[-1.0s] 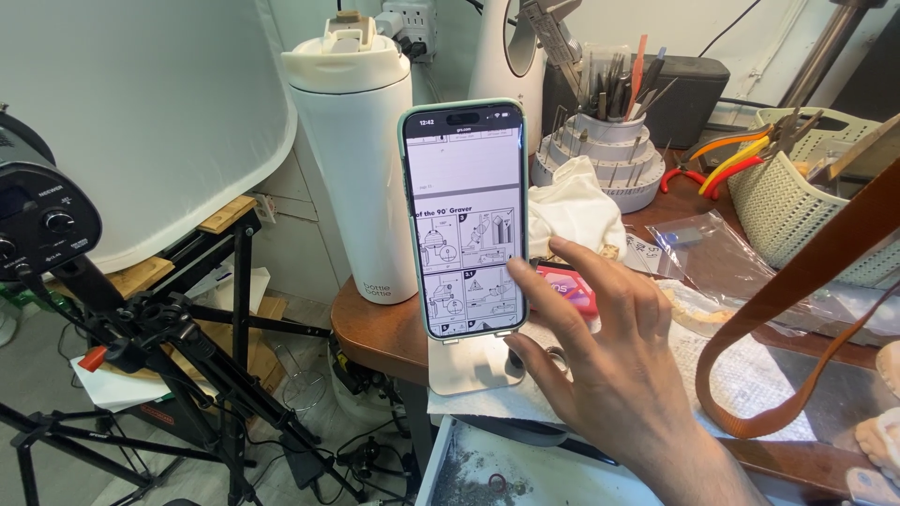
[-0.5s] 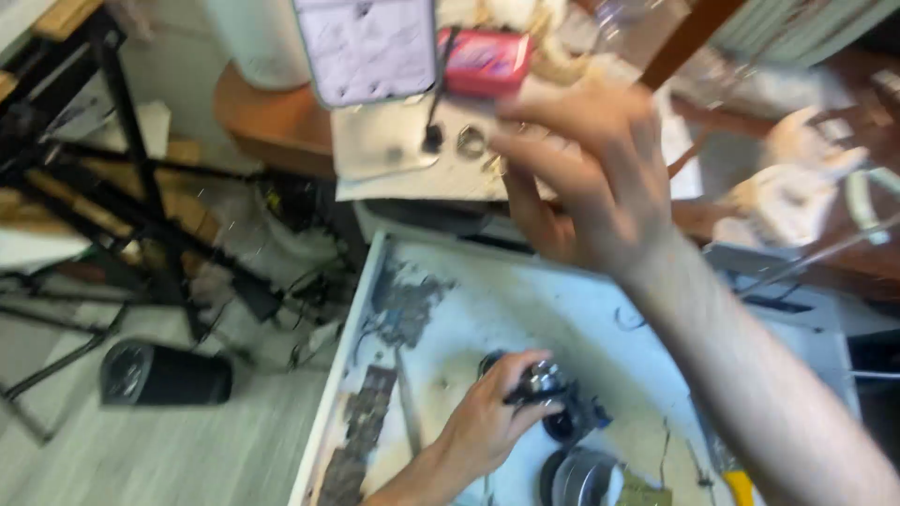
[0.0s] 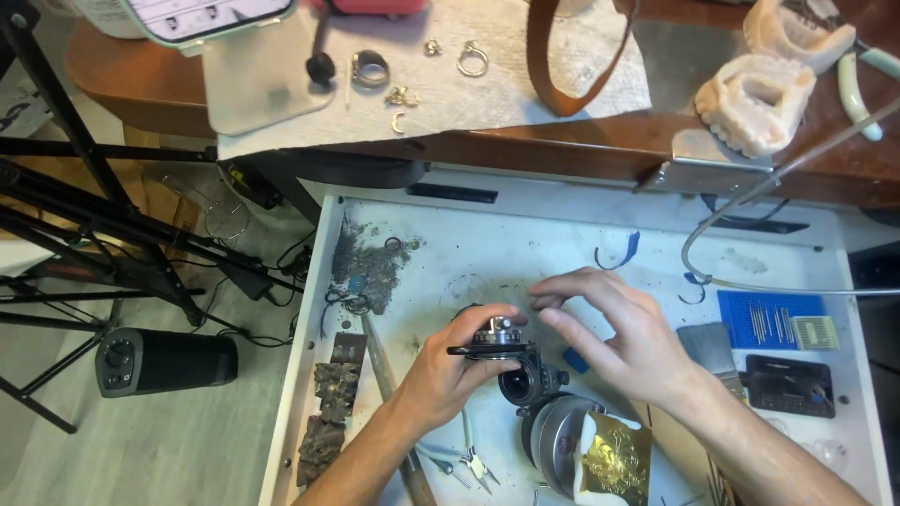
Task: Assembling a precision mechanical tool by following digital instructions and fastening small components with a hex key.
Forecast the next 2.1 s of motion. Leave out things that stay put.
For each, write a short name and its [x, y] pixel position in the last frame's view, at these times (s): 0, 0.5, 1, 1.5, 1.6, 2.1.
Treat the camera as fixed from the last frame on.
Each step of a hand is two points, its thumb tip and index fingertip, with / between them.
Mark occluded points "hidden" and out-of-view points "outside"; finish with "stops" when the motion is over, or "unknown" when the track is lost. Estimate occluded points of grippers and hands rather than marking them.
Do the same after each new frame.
black and chrome graver sharpening fixture: [495, 344] [494, 345] [500, 341] [534, 340] [537, 334] [544, 329]
left hand: [517, 365]/[515, 312] [514, 360]/[516, 308] [522, 355]/[524, 306] [547, 359]/[518, 307] [546, 353]/[516, 308] [525, 340]/[514, 310]
right hand: [547, 321]/[535, 294] [532, 370]/[527, 338] [534, 365]/[538, 333] [557, 369]/[570, 346] [560, 363]/[574, 342] [600, 328]/[594, 350]

